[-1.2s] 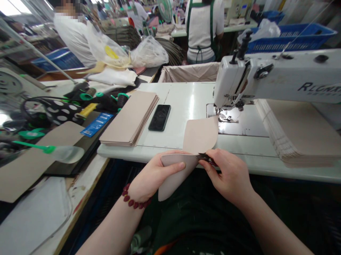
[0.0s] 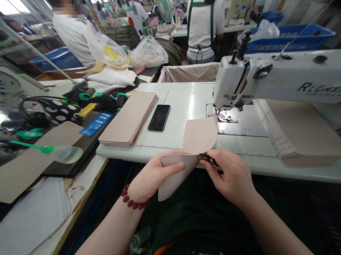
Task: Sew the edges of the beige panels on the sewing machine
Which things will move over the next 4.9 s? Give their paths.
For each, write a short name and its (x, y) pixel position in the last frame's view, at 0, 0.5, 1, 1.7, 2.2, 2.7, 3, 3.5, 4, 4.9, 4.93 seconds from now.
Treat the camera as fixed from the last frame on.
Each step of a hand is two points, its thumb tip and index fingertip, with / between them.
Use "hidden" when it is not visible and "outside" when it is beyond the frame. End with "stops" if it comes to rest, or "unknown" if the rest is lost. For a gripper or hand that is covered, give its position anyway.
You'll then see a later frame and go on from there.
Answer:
red-handled thread snips: (208, 159) (208, 160) (211, 160) (199, 166) (230, 166) (204, 158) (204, 157) (215, 167) (220, 190) (229, 181) (228, 181)
beige panel: (188, 154) (188, 154) (188, 154) (188, 154) (188, 152) (188, 153) (187, 152) (188, 152) (179, 137) stops
left hand: (187, 164)/(191, 156) (187, 165)/(191, 156) (186, 165)/(191, 156) (187, 165)/(192, 156) (184, 161)/(191, 151) (188, 162)/(192, 154) (187, 162)/(191, 153) (184, 160)/(189, 152) (190, 164)/(197, 150) (184, 170)/(192, 158) (184, 170)/(192, 158)
right hand: (205, 163)/(207, 159) (204, 164)/(205, 161) (206, 164)/(206, 160) (200, 173)/(201, 170) (226, 172)/(229, 169) (201, 162)/(206, 164) (200, 161)/(205, 163) (205, 171)/(208, 171) (218, 195)/(221, 196) (229, 184)/(230, 187) (228, 184)/(229, 187)

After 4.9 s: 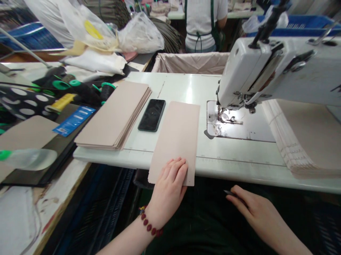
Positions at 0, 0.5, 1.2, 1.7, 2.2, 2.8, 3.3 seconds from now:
red-handled thread snips: (231, 193) (243, 197) (270, 245) (238, 225) (236, 223) (245, 225) (238, 220)
beige panel: (176, 142) (181, 150) outside outside outside outside outside
left hand: (181, 181)/(191, 167) (175, 190)/(183, 180) outside/(226, 241) (235, 246)/(226, 233) (232, 244)/(224, 233) (232, 242)/(225, 230) (229, 238)/(224, 230)
right hand: (231, 198)/(232, 199) (223, 191)/(218, 172) (247, 244)/(239, 236) (246, 239)/(243, 232) (244, 235)/(241, 233) (248, 236)/(247, 237) (244, 231)/(243, 233)

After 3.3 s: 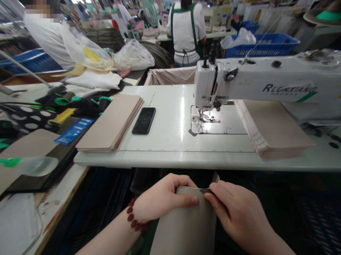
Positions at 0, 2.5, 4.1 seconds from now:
red-handled thread snips: (208, 191) (204, 144) (141, 96)
beige panel: (185, 223) (103, 119) (109, 122)
left hand: (198, 201)/(198, 200) (98, 116)/(104, 113) (121, 113)/(122, 104)
right hand: (211, 197)/(213, 201) (201, 148)/(202, 147) (140, 99)/(142, 96)

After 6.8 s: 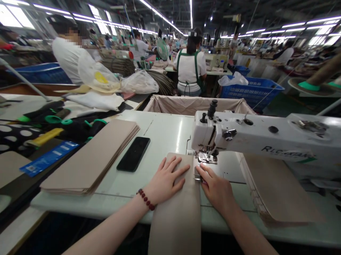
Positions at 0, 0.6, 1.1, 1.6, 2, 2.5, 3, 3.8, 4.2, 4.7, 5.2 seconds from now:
beige panel: (177, 205) (178, 203) (179, 201) (179, 197) (177, 188) (179, 171) (181, 155) (181, 143) (182, 137) stops
left hand: (183, 179)/(189, 166) (184, 178)/(189, 166) (183, 177)/(189, 166) (182, 176)/(189, 166) (182, 176)/(189, 166) (182, 176)/(190, 167) (183, 177)/(189, 168) (188, 177)/(192, 164) (188, 169)/(191, 158) stops

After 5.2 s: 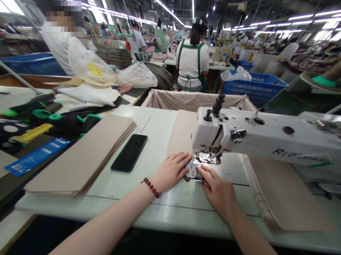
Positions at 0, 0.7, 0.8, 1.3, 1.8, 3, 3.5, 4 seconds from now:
red-handled thread snips: (202, 181) (202, 179) (202, 179) (243, 207) outside (223, 215) (221, 210) (293, 229)
beige panel: (183, 135) (183, 138) (179, 153) (159, 215) (170, 210) (163, 230) (85, 151) (88, 153)
left hand: (189, 169)/(194, 157) (187, 164)/(187, 150) (181, 160)/(182, 150) (156, 212)/(176, 195) (216, 241)/(225, 230) (163, 204)/(156, 202) (80, 136)/(71, 141) (96, 139)/(82, 132)
right hand: (208, 182)/(199, 168) (207, 182)/(199, 168) (206, 182)/(199, 168) (236, 210)/(236, 204) outside (223, 220)/(219, 203) (223, 214)/(217, 199) (296, 235)/(287, 208)

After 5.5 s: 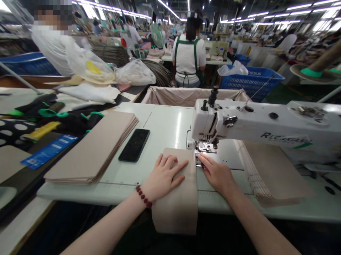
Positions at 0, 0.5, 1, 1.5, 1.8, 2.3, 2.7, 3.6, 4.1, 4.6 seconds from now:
beige panel: (177, 191) (179, 193) (181, 190) (178, 181) (179, 172) (180, 156) (180, 147) (182, 131) (182, 129) (183, 127)
left hand: (183, 176)/(188, 162) (187, 169)/(191, 156) (186, 166)/(190, 156) (184, 165)/(190, 157) (184, 165)/(190, 158) (184, 166)/(190, 159) (187, 179)/(193, 169) (190, 162)/(193, 150) unknown

